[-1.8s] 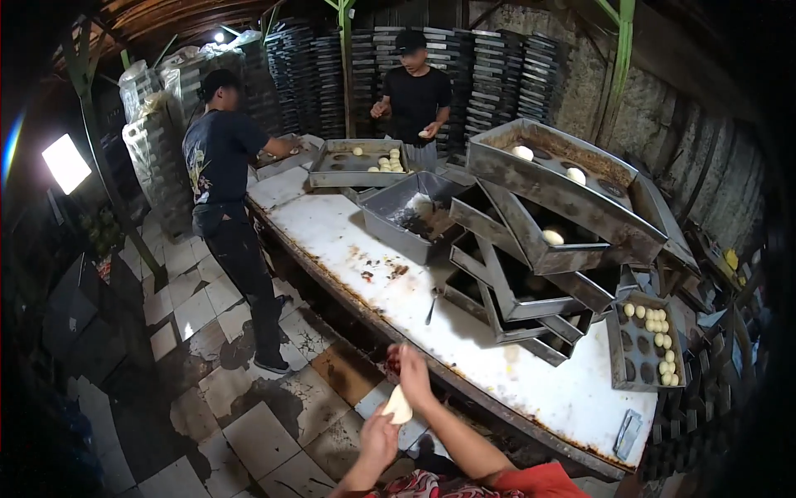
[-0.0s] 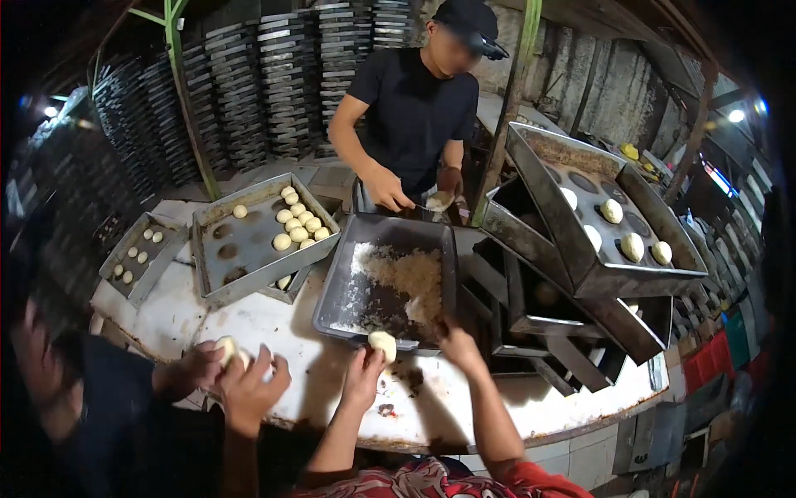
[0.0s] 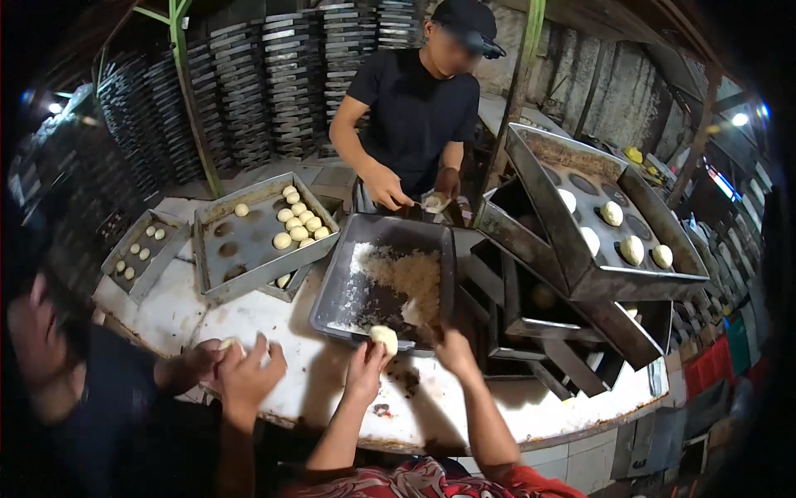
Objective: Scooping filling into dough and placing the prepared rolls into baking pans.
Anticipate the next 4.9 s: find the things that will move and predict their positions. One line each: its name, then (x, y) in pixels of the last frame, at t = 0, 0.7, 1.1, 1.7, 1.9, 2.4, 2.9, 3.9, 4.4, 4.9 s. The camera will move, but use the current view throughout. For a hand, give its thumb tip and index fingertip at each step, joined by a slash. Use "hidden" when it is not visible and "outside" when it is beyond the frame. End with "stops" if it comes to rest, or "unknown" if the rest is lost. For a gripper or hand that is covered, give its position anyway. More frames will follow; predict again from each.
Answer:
metal spoon: (423, 320) (457, 369) (476, 395) stops
pale dough ball: (383, 339) (426, 426) (460, 467) (547, 417) (580, 394) (555, 415) (481, 463) (488, 466) (485, 472) (493, 462)
left hand: (381, 346)/(385, 339) (444, 427)/(442, 419) (461, 471)/(465, 463) (569, 422)/(562, 416) (603, 396)/(588, 392) (575, 416)/(577, 409) (498, 472)/(497, 464) (493, 467)/(502, 465) (502, 474)/(502, 464) (500, 452)/(508, 457)
right hand: (435, 332)/(438, 326) (469, 406)/(466, 391) (484, 489)/(484, 483) (577, 436)/(577, 428) (606, 428)/(599, 420) (591, 424)/(590, 418) (516, 483)/(514, 476) (513, 475)/(512, 468) (505, 487)/(507, 474) (515, 484)/(512, 473)

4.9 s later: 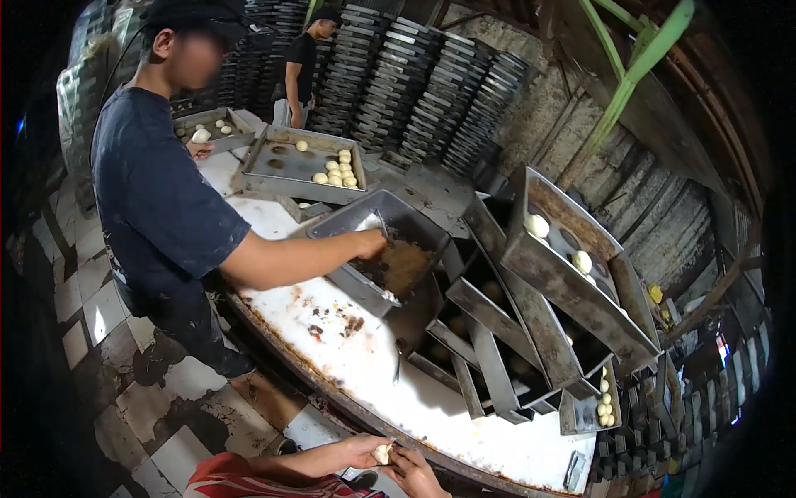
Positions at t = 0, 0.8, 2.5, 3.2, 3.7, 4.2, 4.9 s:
pale dough ball: (382, 453) hidden hidden (540, 209) stops
left hand: (393, 439)/(397, 449) (523, 465)/(533, 447) unknown
right hand: (390, 468)/(393, 455) (534, 459)/(530, 457) (549, 199)/(557, 196) (632, 382)/(631, 386) (589, 386)/(593, 379) (563, 429)/(570, 418) (390, 376)/(397, 379)

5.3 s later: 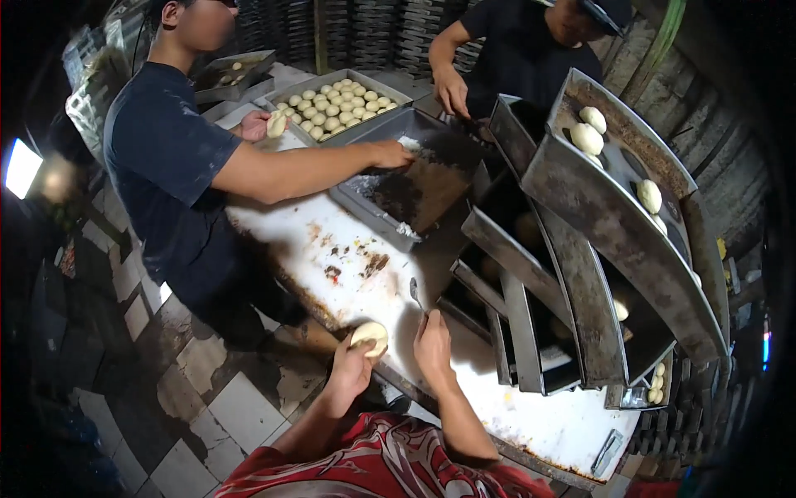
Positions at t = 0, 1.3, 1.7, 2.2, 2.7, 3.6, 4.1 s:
metal spoon: (417, 298) (418, 231) (418, 190) (417, 222) (409, 298) stops
pale dough ball: (369, 337) (368, 277) (391, 212) (379, 166) (381, 364) (488, 417) hidden
left hand: (374, 343)/(373, 327) (338, 273)/(363, 256) (365, 207)/(380, 200) (377, 161)/(364, 154) (383, 362)/(384, 339) (497, 425)/(494, 415) (536, 452)/(550, 428)
right hand: (423, 321)/(428, 313) (427, 231)/(431, 231) (427, 206)/(430, 209) (416, 262)/(418, 228) (382, 349)/(384, 342) (484, 444)/(490, 437) (534, 450)/(537, 443)

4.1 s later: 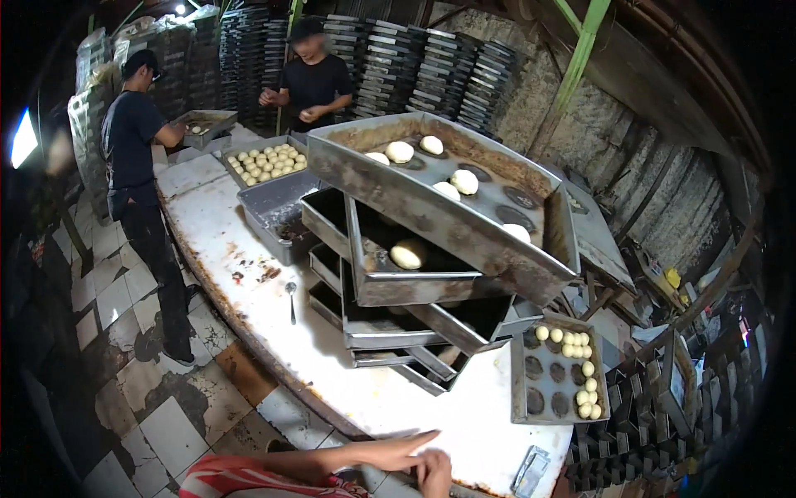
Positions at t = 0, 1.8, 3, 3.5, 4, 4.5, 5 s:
metal spoon: (292, 300) (292, 300) (292, 300) (292, 300) (292, 300) (289, 305) (324, 199)
pale dough ball: hidden (620, 182) hidden (521, 211) stops
pale dough ball: (582, 397) hidden hidden (491, 410) (254, 380) (226, 319) (237, 242)
left hand: (421, 460)/(436, 436) (302, 278)/(316, 272) (404, 452)/(406, 454) (372, 421)/(396, 424) (243, 377)/(254, 374) (232, 332)/(229, 319) (217, 248)/(239, 241)
right hand: (425, 464)/(429, 456) (618, 150)/(624, 158) (571, 395)/(572, 393) (479, 417)/(497, 417) (290, 335)/(292, 338) (298, 316)/(302, 312) (331, 204)/(334, 209)

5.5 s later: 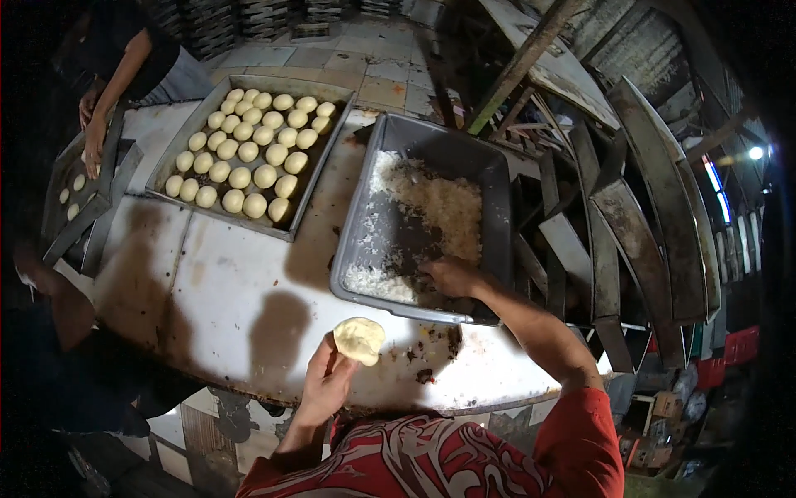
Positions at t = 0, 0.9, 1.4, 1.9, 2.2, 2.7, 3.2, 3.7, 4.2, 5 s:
metal spoon: (417, 265) (493, 348) (517, 335) hidden hidden hidden hidden hidden hidden hidden
pale dough ball: (358, 339) (422, 342) (487, 416) (577, 375) (606, 347) (616, 361) (627, 379) (719, 139) (665, 169) (665, 169)
left hand: (359, 357)/(355, 326) (424, 341)/(415, 323) (485, 411)/(478, 397) (581, 376)/(576, 367) (605, 352)/(608, 335) (589, 383)/(587, 372) (588, 384)/(589, 376) (514, 358)/(521, 351) (587, 315)/(589, 307) (618, 371)/(617, 363)
right hand: (433, 282)/(423, 275) (502, 355)/(500, 342) (506, 425)/(503, 422) (583, 377)/(583, 372) (606, 352)/(606, 345) (600, 327)/(601, 329) (628, 376)/(621, 371) (715, 130)/(709, 123) (729, 220)/(726, 210) (645, 280)/(648, 277)

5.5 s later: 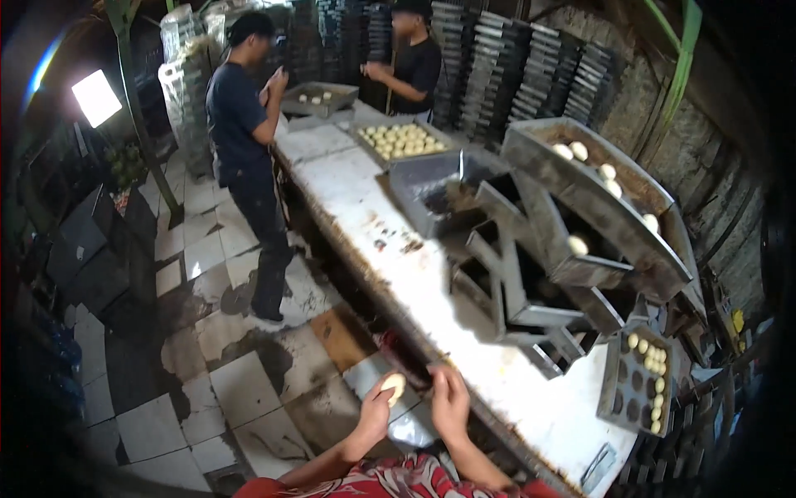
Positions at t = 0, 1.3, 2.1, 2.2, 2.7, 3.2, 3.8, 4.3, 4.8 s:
metal spoon: hidden (434, 188) (435, 181) (432, 181) (447, 275) (435, 271) stops
pale dough ball: (393, 387) (420, 292) (424, 234) (438, 227) (424, 215) (375, 356) (498, 425) hidden hidden
left hand: (395, 390)/(399, 379) (394, 217)/(409, 215) (405, 180)/(415, 182) (416, 180)/(424, 182) (424, 198)/(416, 192) (369, 337)/(384, 321) (510, 412)/(515, 411) (550, 426)/(571, 406) (511, 419)/(518, 408)
right hand: (431, 379)/(426, 376) (438, 193)/(439, 194) (438, 190)/(440, 190) (434, 194)/(437, 186) (445, 286)/(448, 280) (372, 326)/(377, 325) (511, 420)/(516, 417) (558, 423)/(557, 420) (550, 436)/(553, 437)

